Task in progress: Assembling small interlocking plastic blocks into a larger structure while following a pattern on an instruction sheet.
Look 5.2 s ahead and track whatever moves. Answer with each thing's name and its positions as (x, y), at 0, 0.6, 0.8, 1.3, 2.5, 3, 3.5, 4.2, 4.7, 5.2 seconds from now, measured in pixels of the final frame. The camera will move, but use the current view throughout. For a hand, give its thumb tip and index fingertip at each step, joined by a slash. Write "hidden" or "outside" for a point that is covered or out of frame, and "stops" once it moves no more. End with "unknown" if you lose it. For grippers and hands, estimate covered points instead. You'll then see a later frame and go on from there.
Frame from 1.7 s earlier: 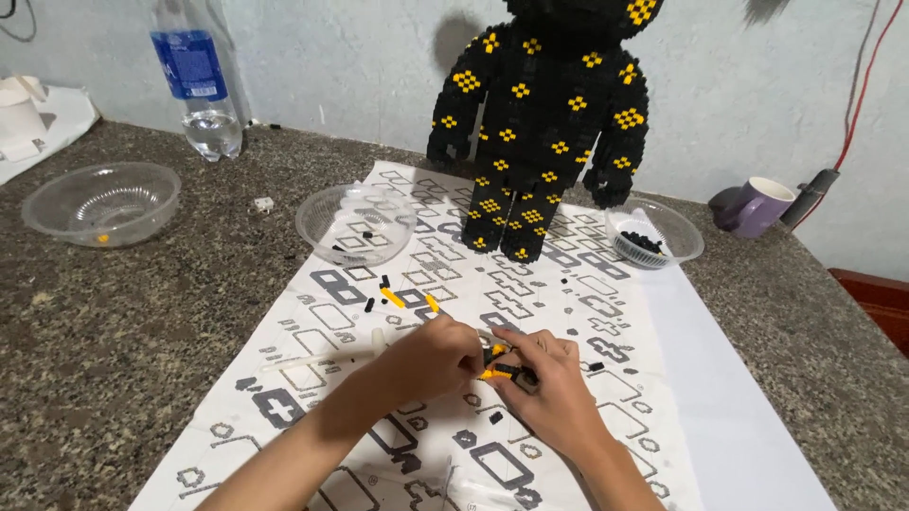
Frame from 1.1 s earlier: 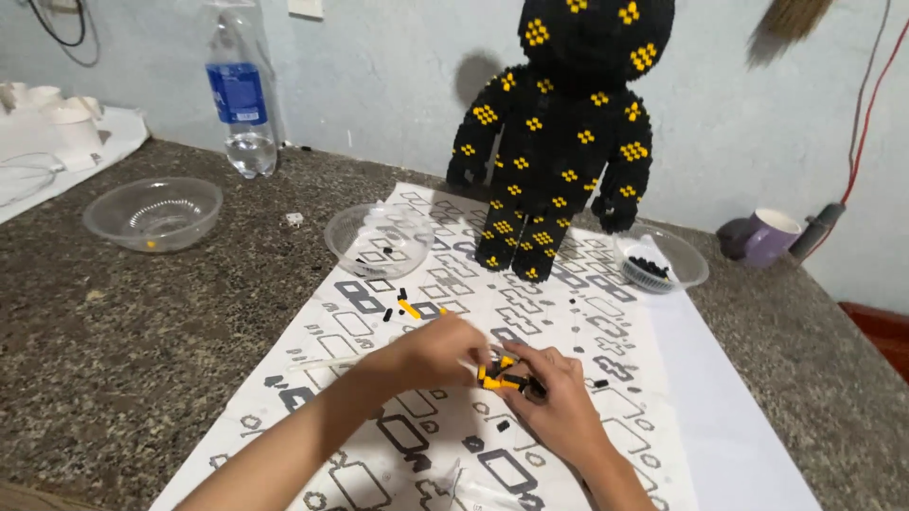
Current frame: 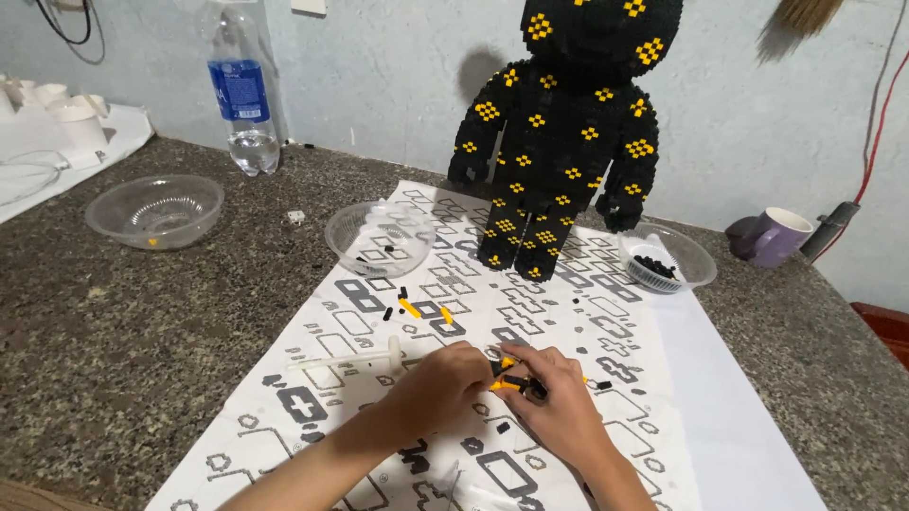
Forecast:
black and yellow block assembly: (506, 376) (497, 374) (499, 374) (498, 372) (505, 374) (503, 373) (508, 363) (501, 379) (500, 360) (499, 344)
small white plastic hammer: (355, 359) (379, 355) (457, 366) (482, 346) (440, 343) hidden hidden hidden hidden hidden
left hand: (476, 379)/(479, 394) (378, 366)/(373, 367) (457, 370)/(467, 365) (473, 348)/(486, 348) (448, 327)/(450, 326) (465, 392)/(464, 378) (462, 360)/(466, 365) (491, 368)/(499, 363) (499, 389)/(488, 381) (499, 377)/(494, 380)
right hand: (502, 392)/(499, 349) (499, 393)/(501, 348) (499, 394)/(501, 347) (501, 391)/(504, 345) (551, 369)/(552, 353) (508, 390)/(521, 344) (531, 373)/(530, 342) (488, 401)/(501, 354) (487, 389)/(499, 348) (514, 383)/(514, 337)

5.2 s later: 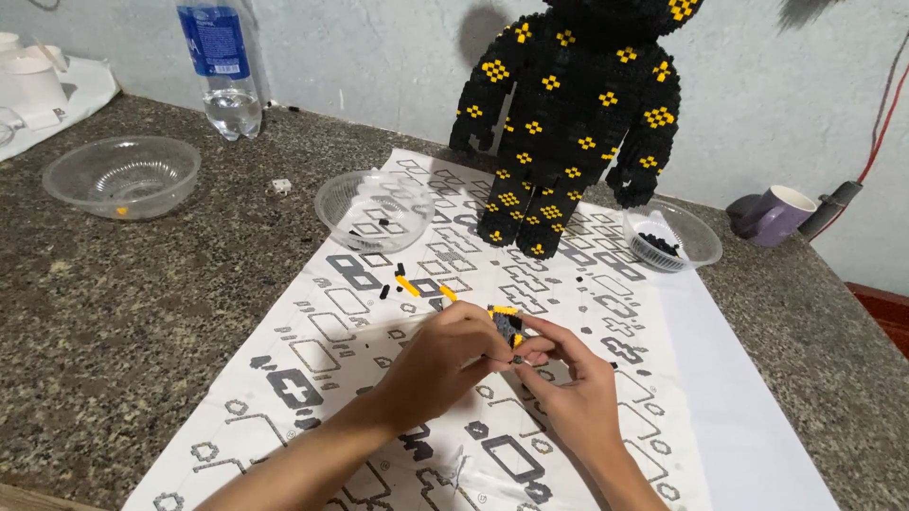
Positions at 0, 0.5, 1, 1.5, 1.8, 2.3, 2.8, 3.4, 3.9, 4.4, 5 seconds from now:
black and yellow block assembly: (506, 326) (507, 327) (506, 326) (504, 334) (498, 344) (486, 360) (488, 373) (489, 362) (515, 341) (542, 331) (573, 309)
small white plastic hammer: hidden hidden (405, 321) (405, 321) (405, 321) (446, 320) (505, 349) (507, 339) (442, 293) (454, 314) (426, 322)
left hand: (509, 362)/(503, 366) (509, 358)/(500, 369) (510, 359)/(501, 366) (494, 359)/(488, 370) (473, 370)/(482, 373) (432, 335)/(433, 303) (487, 349)/(496, 344) (480, 351)/(486, 348) (441, 294)/(441, 286) (447, 315)/(450, 309) (460, 294)/(469, 297)
right hand: (521, 367)/(522, 319) (523, 367)/(521, 320) (519, 368)/(523, 321) (511, 375)/(519, 320) (491, 386)/(502, 334) (493, 387)/(495, 339) (496, 381)/(502, 337) (493, 382)/(506, 339) (526, 354)/(533, 314) (558, 336)/(562, 305) (584, 318)/(595, 295)

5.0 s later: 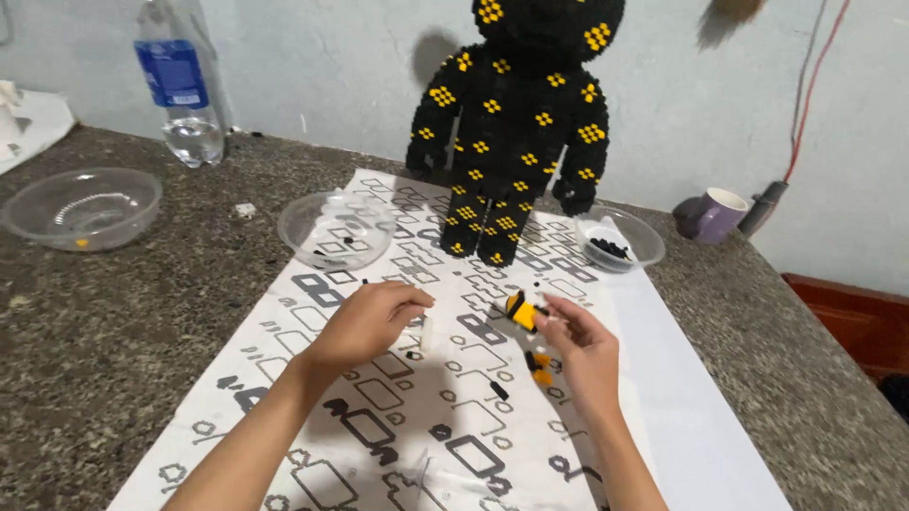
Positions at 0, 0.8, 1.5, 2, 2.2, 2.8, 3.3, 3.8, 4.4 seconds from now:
black and yellow block assembly: (523, 312) (458, 350) (451, 356) (450, 356) (450, 357) (450, 357) (453, 365) stops
short black block: (342, 311) (342, 311) (342, 311) (342, 311) (342, 311) (354, 316) (451, 348) (458, 347) (460, 344)
left hand: (420, 305)/(429, 307) (340, 290)/(369, 274) (368, 307)/(386, 305) (350, 312)/(366, 317) (339, 306)/(361, 308) (353, 328)/(364, 332) (459, 352)/(478, 346) (465, 353)/(480, 347) (467, 343)/(481, 340)
right hand: (534, 320)/(545, 298) (480, 363)/(470, 353) (466, 369)/(463, 351) (470, 367)/(464, 351) (474, 363)/(467, 350) (475, 361)/(468, 347) (476, 359)/(476, 323) (480, 360)/(486, 316) (485, 352)/(492, 313)

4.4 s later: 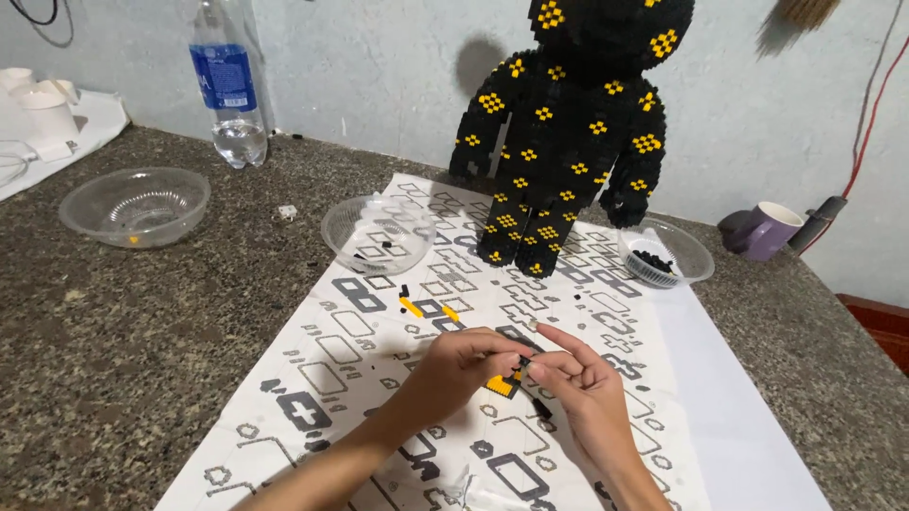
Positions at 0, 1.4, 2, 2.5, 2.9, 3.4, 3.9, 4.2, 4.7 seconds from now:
short black block: (523, 363) (526, 362) (532, 354) (536, 349) (518, 360) (479, 328) (489, 361) (494, 365) (502, 374)
left hand: (515, 358)/(529, 355) (513, 357)/(529, 352) (510, 357)/(531, 361) (448, 329)/(469, 327) (515, 369)/(525, 356) (479, 333)/(482, 326) (488, 369)/(494, 365) (496, 379)/(504, 374) (500, 359)/(511, 354)
right hand: (532, 368)/(537, 327) (526, 372)/(535, 334) (528, 372)/(522, 356) (548, 352)/(543, 337) (523, 367)/(527, 332) (486, 406)/(497, 348) (481, 413)/(497, 364) (479, 410)/(490, 374) (500, 394)/(498, 358)

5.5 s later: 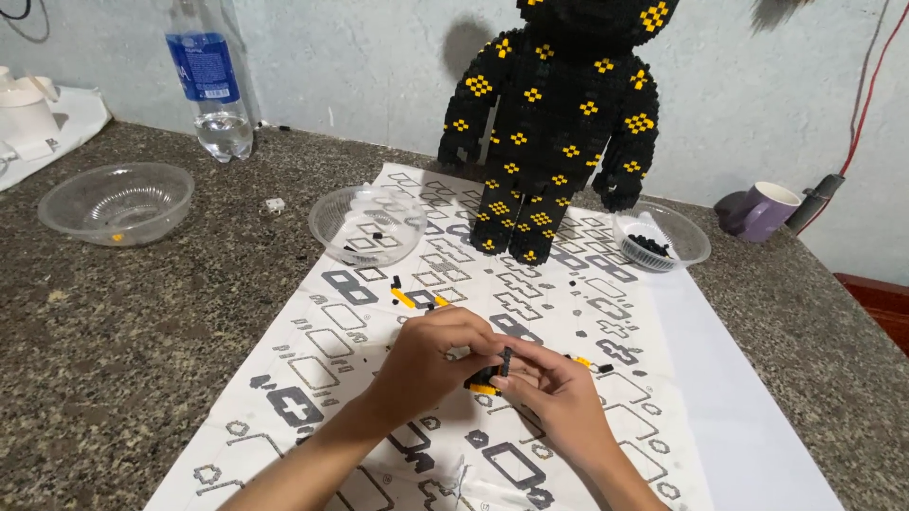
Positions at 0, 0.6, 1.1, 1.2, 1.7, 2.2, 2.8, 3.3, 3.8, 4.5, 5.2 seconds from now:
small white plastic hammer: hidden hidden hidden hidden hidden hidden hidden hidden hidden (451, 310) (472, 330)
left hand: (501, 358)/(501, 354) (495, 355)/(493, 360) (500, 359)/(500, 357) (500, 359)/(500, 357) (499, 358)/(496, 358) (491, 354)/(483, 363) (495, 346)/(506, 339) (497, 359)/(514, 344) (482, 355)/(485, 352) (436, 308)/(437, 329) (417, 353)/(467, 306)
right hand: (496, 382)/(494, 342) (496, 382)/(491, 340) (499, 382)/(493, 336) (498, 381)/(494, 337) (498, 382)/(492, 338) (497, 384)/(492, 342) (499, 377)/(493, 335) (510, 361)/(495, 340) (490, 385)/(489, 343) (492, 389)/(495, 341) (491, 393)/(487, 346)

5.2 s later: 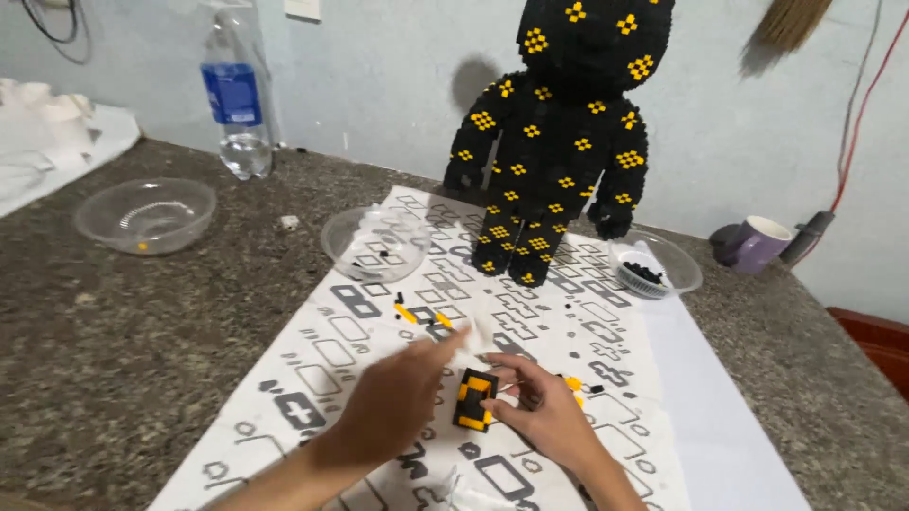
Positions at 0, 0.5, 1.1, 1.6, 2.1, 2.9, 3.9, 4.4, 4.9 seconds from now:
black and yellow block assembly: (476, 399) (476, 399) (491, 383) (515, 359) (511, 345) (500, 370) (491, 383) stops
small white plastic hammer: (469, 341) (468, 352) (439, 308) (425, 321) (408, 335) stops
long yellow block: (405, 312) (405, 312) (405, 312) (405, 312) (405, 312) (405, 312) (417, 297) (498, 372) (511, 360)
left hand: (417, 363)/(466, 321) (423, 384)/(452, 344) (386, 327)/(426, 304) (459, 329)/(465, 323) (494, 358)/(503, 347) (415, 285)/(421, 275) (411, 291)/(423, 291) (500, 360)/(497, 350) (501, 367)/(503, 349)
right hand: (485, 406)/(483, 360) (484, 399)/(480, 371) (500, 379)/(495, 355) (531, 353)/(524, 327) (542, 342)/(537, 329) (513, 387)/(505, 354) (503, 402)/(494, 368) (503, 382)/(503, 356) (523, 374)/(526, 359)

